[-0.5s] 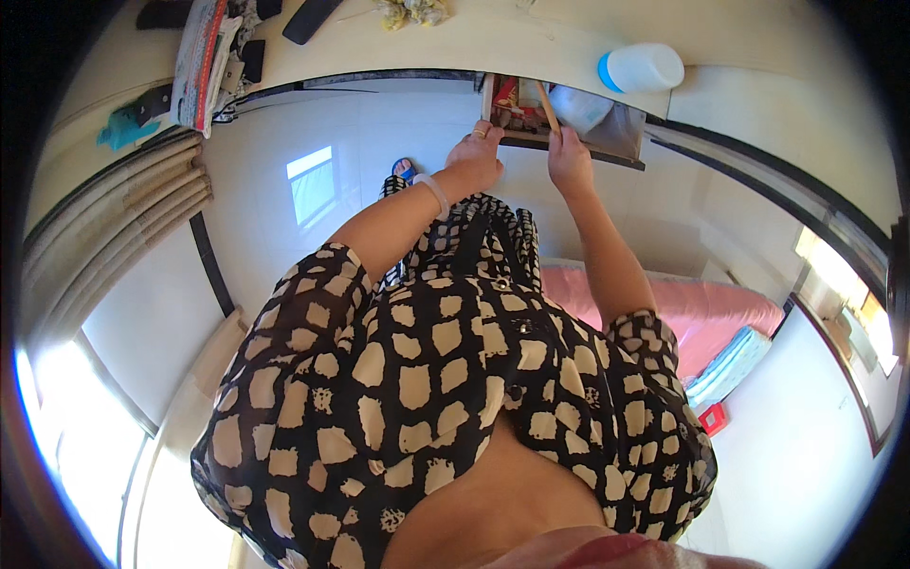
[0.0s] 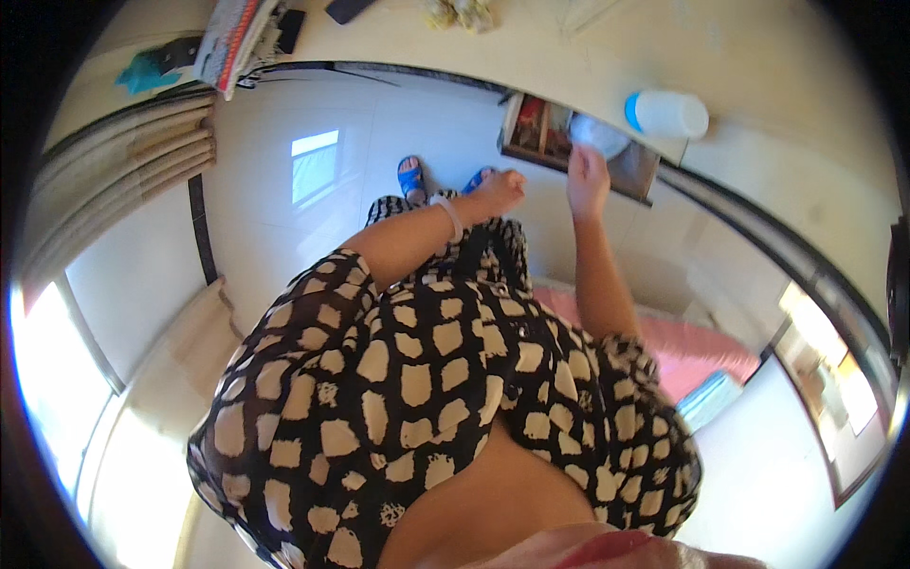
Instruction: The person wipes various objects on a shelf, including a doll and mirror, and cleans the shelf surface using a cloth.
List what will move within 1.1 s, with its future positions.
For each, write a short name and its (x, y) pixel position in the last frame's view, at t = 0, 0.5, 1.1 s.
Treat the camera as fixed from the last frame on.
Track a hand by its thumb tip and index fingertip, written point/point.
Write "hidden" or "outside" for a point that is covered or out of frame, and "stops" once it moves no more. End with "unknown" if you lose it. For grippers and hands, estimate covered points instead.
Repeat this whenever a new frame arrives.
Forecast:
left hand: (520, 193)/(522, 188) (536, 157)/(533, 153) (432, 38)/(432, 32)
right hand: (573, 153)/(577, 146) (574, 221)/(569, 217) (537, 211)/(533, 210)

